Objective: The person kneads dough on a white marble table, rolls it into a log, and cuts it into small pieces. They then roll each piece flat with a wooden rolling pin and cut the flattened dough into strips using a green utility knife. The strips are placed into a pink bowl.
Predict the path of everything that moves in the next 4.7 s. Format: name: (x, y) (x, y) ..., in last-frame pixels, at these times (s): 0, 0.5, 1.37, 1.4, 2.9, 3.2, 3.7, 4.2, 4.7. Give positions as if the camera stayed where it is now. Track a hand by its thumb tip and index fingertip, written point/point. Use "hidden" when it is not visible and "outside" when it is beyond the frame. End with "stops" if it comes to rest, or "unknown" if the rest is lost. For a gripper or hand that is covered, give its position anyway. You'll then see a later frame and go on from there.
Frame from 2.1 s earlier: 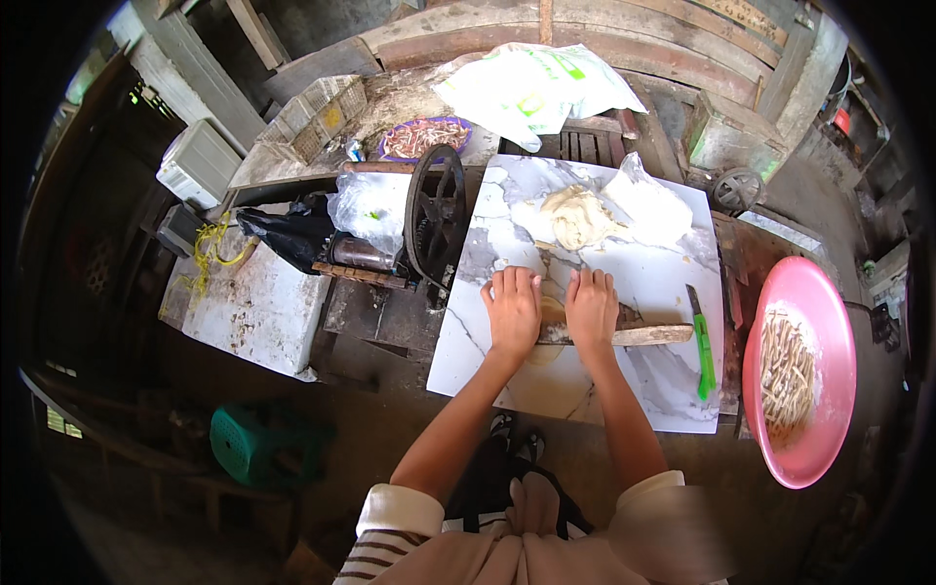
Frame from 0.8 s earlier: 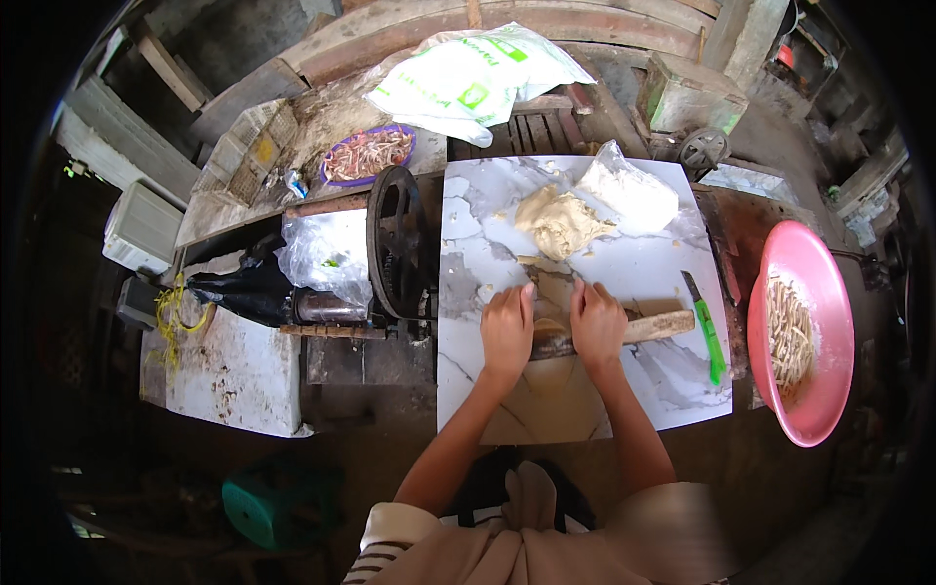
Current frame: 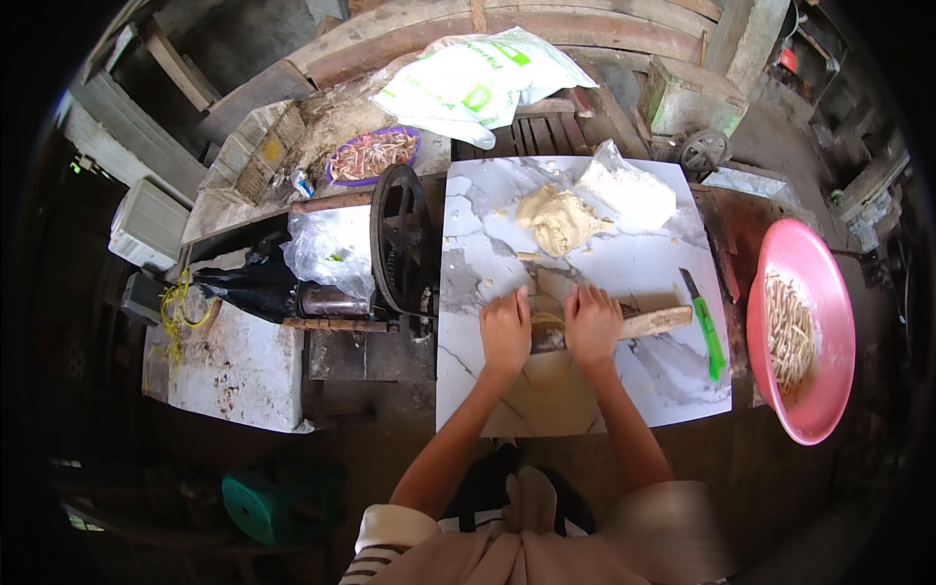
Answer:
wooden rolling pin: (597, 331) (593, 315) (595, 331) (595, 332) (590, 295) (596, 323) (601, 333) (605, 334) (612, 352)
left hand: (523, 294)/(523, 306) (523, 265)/(523, 278) (527, 305)/(524, 313) (527, 306)/(524, 314) (522, 265)/(519, 275) (540, 320)/(535, 318) (522, 359)/(522, 329) (517, 362)/(512, 335) (529, 326)/(524, 315)
right hand: (573, 290)/(577, 303) (566, 270)/(572, 285) (563, 301)/(569, 312) (564, 303)/(570, 314) (553, 267)/(557, 280) (556, 325)/(568, 312) (585, 351)/(583, 319) (588, 352)/(590, 323) (562, 329)/(579, 330)

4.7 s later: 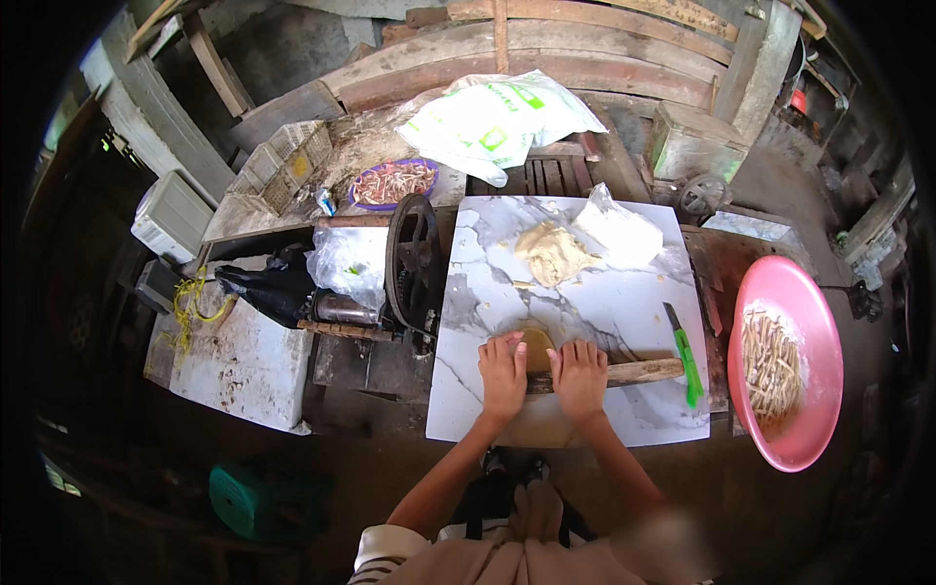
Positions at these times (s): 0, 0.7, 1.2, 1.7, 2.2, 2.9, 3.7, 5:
wooden rolling pin: (595, 376) (595, 365) (593, 360) (592, 368) (590, 351) stops
left hand: (521, 346)/(517, 336) (530, 339)/(520, 336) (531, 316)/(522, 316) (511, 349)/(510, 351) (512, 316)/(511, 317) (511, 311)/(509, 304) (511, 308)/(509, 298) (516, 310)/(512, 305)
right hand: (551, 352)/(567, 354) (553, 342)/(566, 349) (542, 328)/(552, 333) (557, 383)/(561, 353) (542, 319)/(555, 325) (547, 311)/(556, 308) (542, 315)/(551, 307) (549, 313)/(563, 310)

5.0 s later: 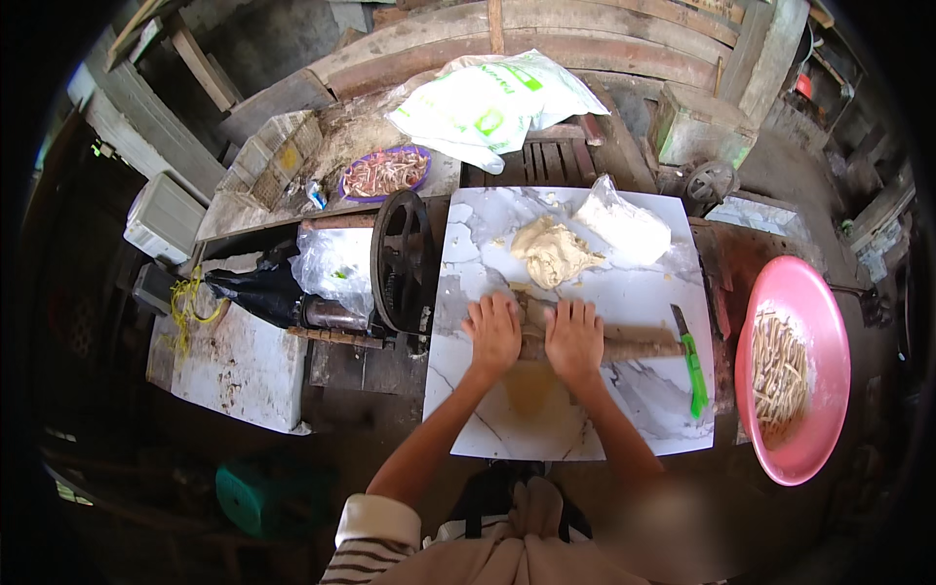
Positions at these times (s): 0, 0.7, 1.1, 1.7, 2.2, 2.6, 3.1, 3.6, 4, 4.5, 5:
wooden rolling pin: (589, 348) (589, 348) (588, 359) (590, 360) (588, 369) (583, 338) (589, 358) (586, 354) (586, 335) (587, 375) (568, 383)
left hand: (512, 310)/(508, 305) (507, 317)/(503, 302) (507, 337)/(504, 320) (506, 342)/(504, 321) (501, 350)/(491, 315) (503, 314)/(490, 284) (506, 337)/(484, 299) (500, 340)/(474, 300) (494, 318)/(466, 281) (501, 384)/(489, 353) (480, 384)/(483, 374)
right hand: (547, 314)/(562, 310) (552, 312)/(567, 309) (551, 331)/(568, 326) (546, 336)/(563, 316) (534, 363)/(558, 330) (564, 309)/(573, 316) (566, 334)/(576, 330) (563, 337)/(575, 327) (557, 318)/(567, 303) (566, 393)/(570, 363) (548, 393)/(547, 369)

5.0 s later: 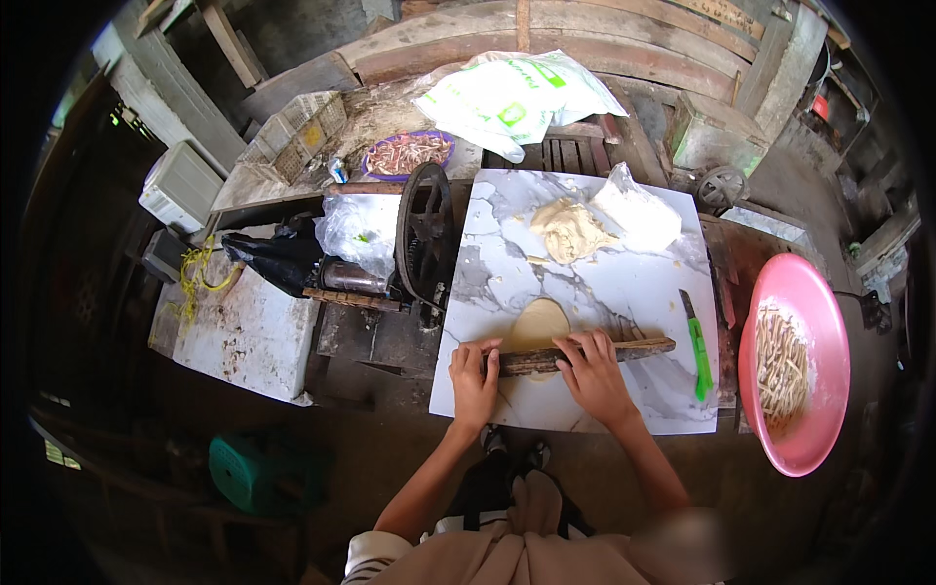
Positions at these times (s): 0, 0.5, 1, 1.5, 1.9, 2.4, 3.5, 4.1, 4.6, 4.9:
wooden rolling pin: (581, 355) (584, 336) (584, 347) (583, 356) (580, 332) (581, 323) (586, 336) (593, 364) (595, 333) (596, 348)
left hand: (495, 351)/(498, 342) (497, 288)/(495, 277) (495, 311)/(494, 298) (501, 338)/(503, 321) (503, 290)/(505, 274) (511, 267)/(509, 253) (502, 287)/(504, 304) (512, 336)/(512, 341) (526, 282)/(509, 252) (524, 315)/(502, 282)
right hand: (561, 365)/(561, 340) (550, 288)/(564, 285) (544, 312)/(561, 304) (543, 333)/(561, 324) (546, 284)/(565, 277) (541, 268)/(565, 256) (564, 337)/(577, 316) (578, 378)/(583, 352) (571, 298)/(581, 274) (568, 332)/(579, 305)

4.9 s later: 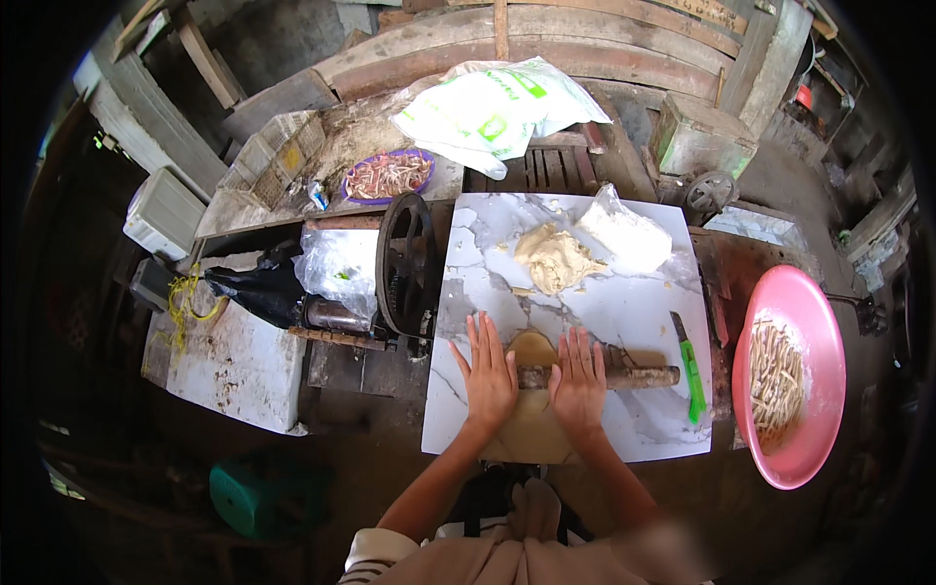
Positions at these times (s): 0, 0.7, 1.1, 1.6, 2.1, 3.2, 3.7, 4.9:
wooden rolling pin: (585, 377) (584, 374) (584, 362) (585, 395) (581, 377) (584, 386) (581, 358) (587, 350)
left hand: (509, 348)/(485, 316) (509, 346)/(491, 313) (511, 335)/(503, 307) (510, 407)/(510, 376) (505, 390)/(505, 366) (508, 343)/(487, 312) (500, 297)/(478, 270) (514, 310)/(496, 282)
right hand: (556, 362)/(565, 333) (556, 363)/(567, 333) (553, 347)/(563, 333) (556, 413)/(563, 382) (564, 375)/(573, 364) (546, 359)/(575, 327) (559, 310)/(586, 283) (564, 311)/(589, 282)

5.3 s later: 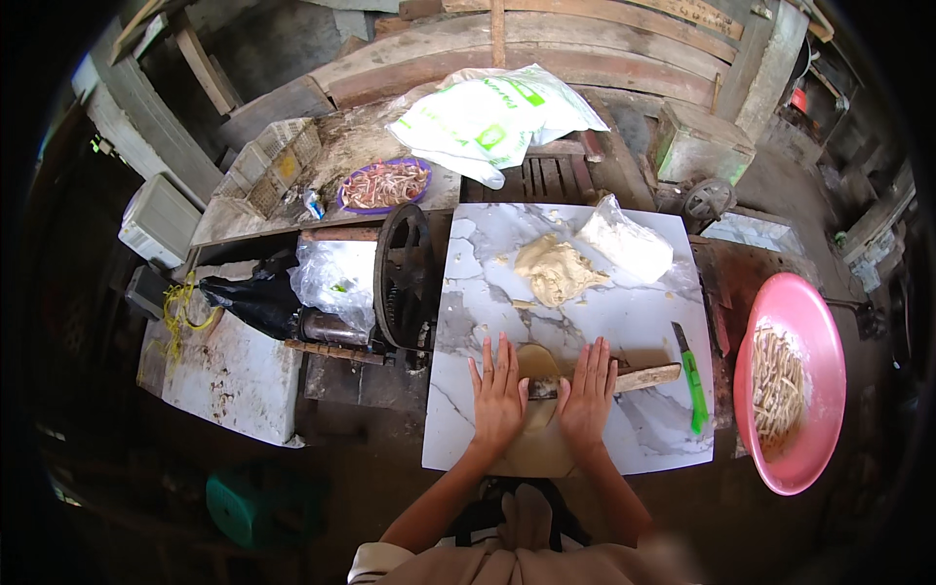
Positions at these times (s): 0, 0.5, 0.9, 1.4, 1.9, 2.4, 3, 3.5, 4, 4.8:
wooden rolling pin: (591, 383) (592, 361) (600, 321) stops
green utility knife: (692, 379) (692, 379) (692, 379) (690, 366) (634, 408) (600, 397) (577, 365) (582, 361) (647, 369) (627, 378)
left hand: (521, 372)/(509, 339) (532, 376)/(541, 345) (532, 338)/(535, 307) (663, 371)/(673, 353) (620, 389)/(615, 347) (518, 414)/(508, 373) (525, 405)/(511, 364) (524, 402)/(511, 362) (522, 398)/(508, 362) (540, 360)/(535, 347)
right hand: (565, 372)/(590, 341) (556, 373)/(566, 342) (587, 339)/(592, 313) (680, 379)/(697, 366) (621, 409)/(630, 398) (582, 386)/(585, 367) (554, 366)/(555, 363) (559, 364)/(560, 361) (618, 372)/(622, 368) (545, 366)/(551, 354)

